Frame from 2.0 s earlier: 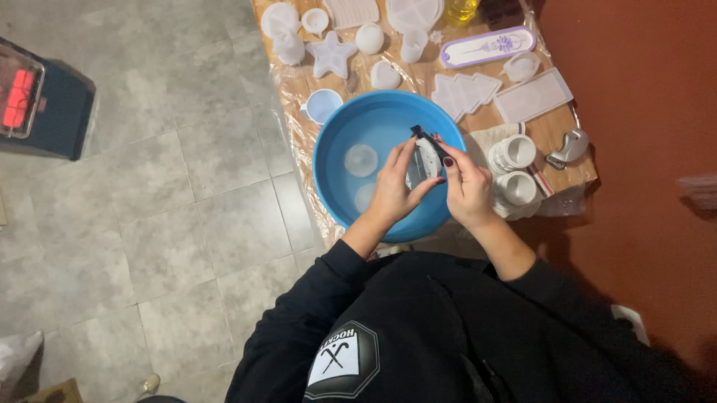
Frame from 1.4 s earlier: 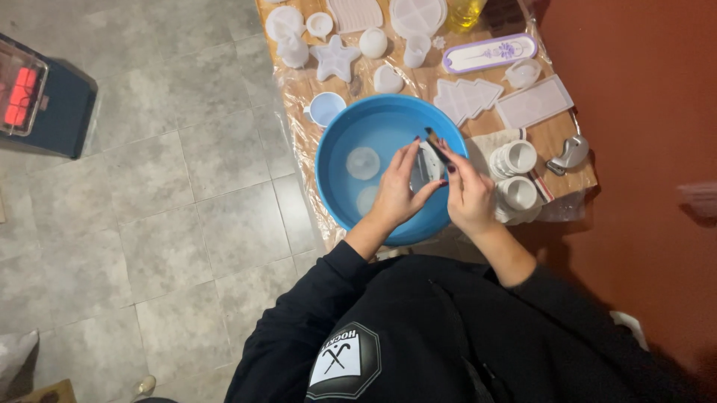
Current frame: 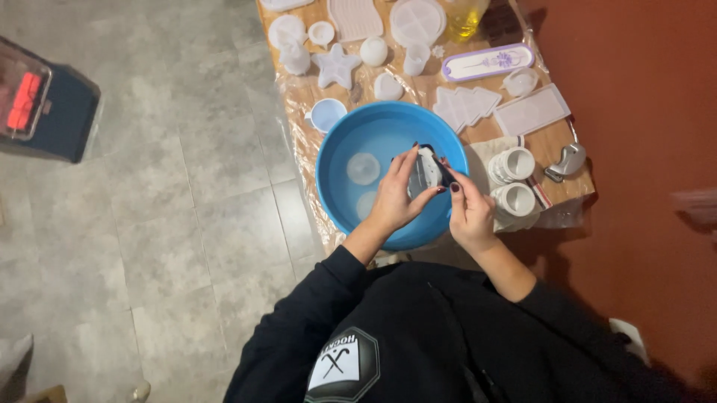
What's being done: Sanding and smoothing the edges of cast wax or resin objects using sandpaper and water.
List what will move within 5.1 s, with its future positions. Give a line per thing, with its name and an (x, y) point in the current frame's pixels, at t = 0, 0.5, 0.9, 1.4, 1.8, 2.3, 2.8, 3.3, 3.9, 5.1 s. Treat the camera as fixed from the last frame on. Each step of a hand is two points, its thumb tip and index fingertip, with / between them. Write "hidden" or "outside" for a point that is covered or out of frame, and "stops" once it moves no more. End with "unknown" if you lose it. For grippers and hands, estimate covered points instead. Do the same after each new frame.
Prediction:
white oblong cast tray: (425, 172) (425, 174) (421, 174) (424, 177) (426, 173) (430, 172) (433, 176) (427, 175) (432, 178) (434, 193)
black and yellow sandpaper: (441, 167) (433, 157) (439, 167) (434, 160) (480, 158) (441, 155) (441, 156) (439, 159) (441, 157) (438, 169)
left hand: (439, 190)/(417, 145) (437, 190)/(415, 147) (437, 188)/(413, 145) (436, 190)/(415, 148) (441, 191)/(415, 143) (445, 192)/(421, 150) (445, 197)/(424, 152) (442, 193)/(418, 151) (447, 197)/(428, 153) (447, 212)/(423, 173)
right hand: (454, 183)/(449, 165) (450, 172)/(442, 154) (453, 189)/(445, 170) (449, 173)/(440, 154) (502, 160)/(496, 147) (456, 168)/(449, 153) (454, 166)/(446, 150) (455, 174)/(448, 157) (457, 170)/(450, 154) (454, 183)/(441, 164)

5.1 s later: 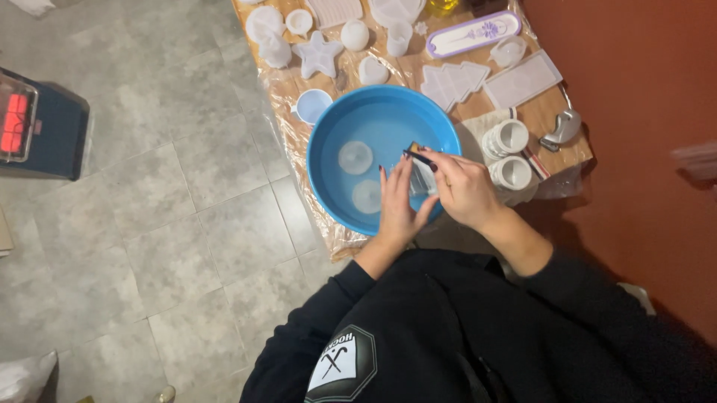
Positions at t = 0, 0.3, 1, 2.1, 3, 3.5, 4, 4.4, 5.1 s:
white oblong cast tray: (421, 179) (424, 184) (428, 189) (427, 188) (415, 180) (405, 170) (423, 157) (420, 161) (414, 168)
black and yellow sandpaper: (421, 156) (422, 163) (434, 172) (434, 170) (423, 157) (415, 158) (447, 157) (437, 138) (431, 137)
left hand: (436, 197)/(408, 160) (441, 203)/(412, 167) (443, 208)/(416, 169) (448, 211)/(411, 173) (435, 195)/(390, 155) (425, 187)/(378, 147) (442, 171)/(411, 141) (417, 170)/(419, 154) (418, 165)/(415, 165)
right hand: (438, 168)/(424, 150) (439, 175)/(424, 158) (453, 181)/(442, 172) (451, 172)/(437, 166) (443, 175)/(422, 159) (436, 176)/(418, 157) (442, 165)/(452, 146) (456, 149)/(439, 132) (433, 165)/(417, 148)

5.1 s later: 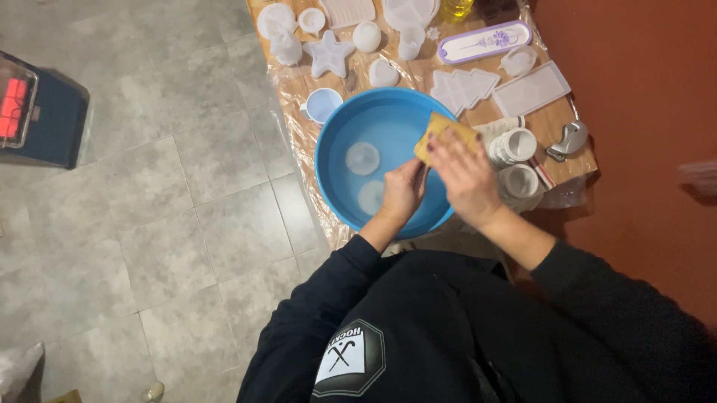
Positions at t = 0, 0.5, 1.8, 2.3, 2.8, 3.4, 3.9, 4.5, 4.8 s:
white oblong cast tray: (425, 168) (435, 150) (428, 155) (421, 156) (428, 158) (421, 166) stops
black and yellow sandpaper: (444, 138) (454, 126) (449, 137) (439, 136) (443, 140) (442, 139) (445, 137) (455, 138) (447, 142)
left hand: (428, 165)/(425, 165) (429, 163)/(427, 148) (425, 164)/(426, 151) (422, 162)/(423, 148) (427, 166)/(429, 152) (426, 167)/(426, 158) (431, 169)/(431, 154) stops
right hand: (444, 166)/(430, 148) (473, 142)/(460, 118) (455, 141)/(446, 132) (457, 156)/(436, 142) (454, 153)/(444, 146) (447, 171)/(429, 164) (444, 170)/(435, 161) (453, 166)/(440, 153) (452, 171)/(433, 163)

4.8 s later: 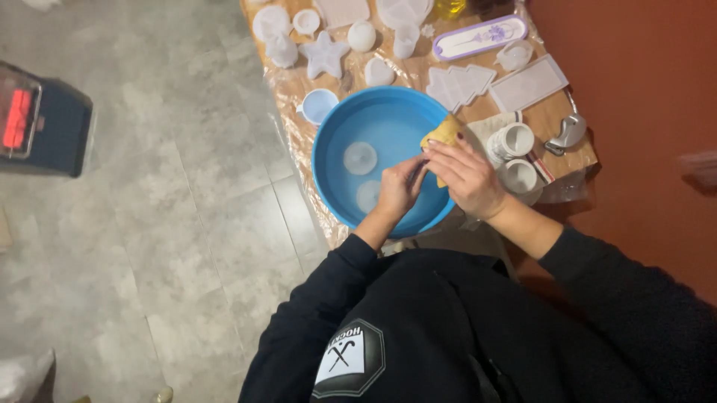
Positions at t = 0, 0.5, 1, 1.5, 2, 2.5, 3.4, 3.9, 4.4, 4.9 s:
white oblong cast tray: (422, 165) (418, 166) (422, 111) (428, 120) (433, 141) (437, 149) (418, 149) (421, 148) (421, 149) (425, 155)
black and yellow sandpaper: (441, 140) (442, 136) (524, 134) (509, 142) (479, 139) (452, 139) (446, 166) (453, 163) (465, 186) (442, 179)
left hand: (428, 166)/(429, 152) (424, 166)/(426, 152) (402, 111)/(405, 99) (411, 121)/(415, 106) (425, 156)/(425, 142) (435, 170)/(431, 155) (441, 165)/(406, 121) (442, 172)/(413, 118) (440, 173)/(417, 119) (440, 182)/(431, 126)
right hand: (448, 168)/(428, 162) (440, 171)/(424, 165) (542, 121)/(535, 110) (531, 128)/(522, 120) (502, 125)/(498, 116) (460, 134)/(452, 122) (453, 154)/(457, 142) (473, 161)/(467, 161) (460, 179)/(465, 175) (437, 169)/(441, 162)

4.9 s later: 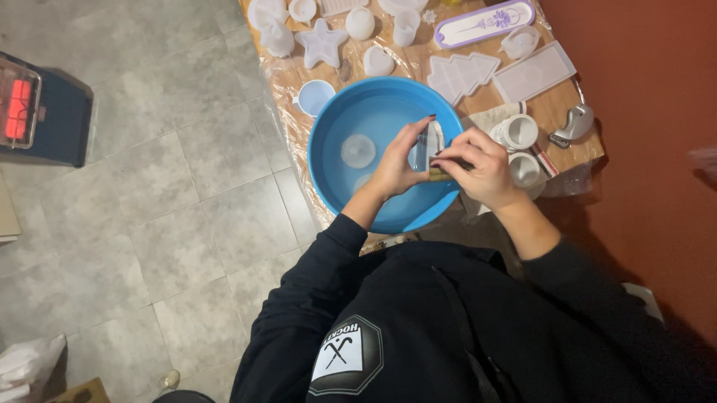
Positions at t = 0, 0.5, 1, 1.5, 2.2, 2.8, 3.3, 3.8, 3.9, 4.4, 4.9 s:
right hand: (439, 162)/(443, 155) (441, 160)/(443, 149) (443, 157)/(449, 159) (446, 159)/(453, 160) (447, 157)/(453, 158) (447, 156)/(453, 156) (448, 159)/(454, 158) (449, 158)/(457, 161) (450, 157)/(452, 146) (449, 156)/(453, 152) (448, 156)/(446, 146)

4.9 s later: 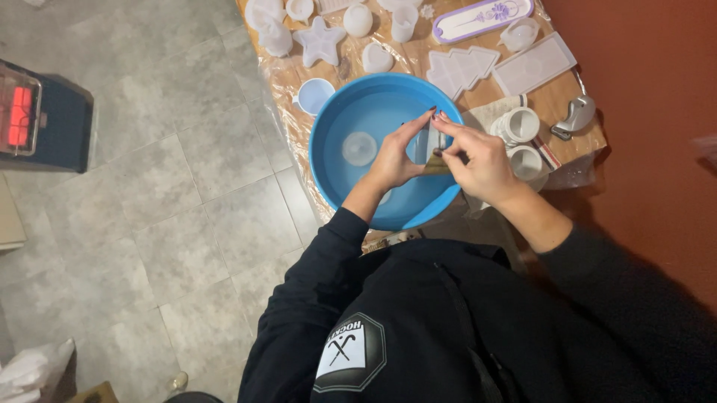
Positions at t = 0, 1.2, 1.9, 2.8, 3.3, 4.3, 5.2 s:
left hand: (442, 167)/(434, 108) (431, 153)/(417, 113) (434, 154)/(420, 115) stops
right hand: (445, 152)/(442, 143) (434, 145)/(447, 134) (438, 142)/(457, 141) (440, 145)/(461, 143) (440, 151)/(465, 149) (439, 149)/(463, 145) (439, 144)/(467, 141)

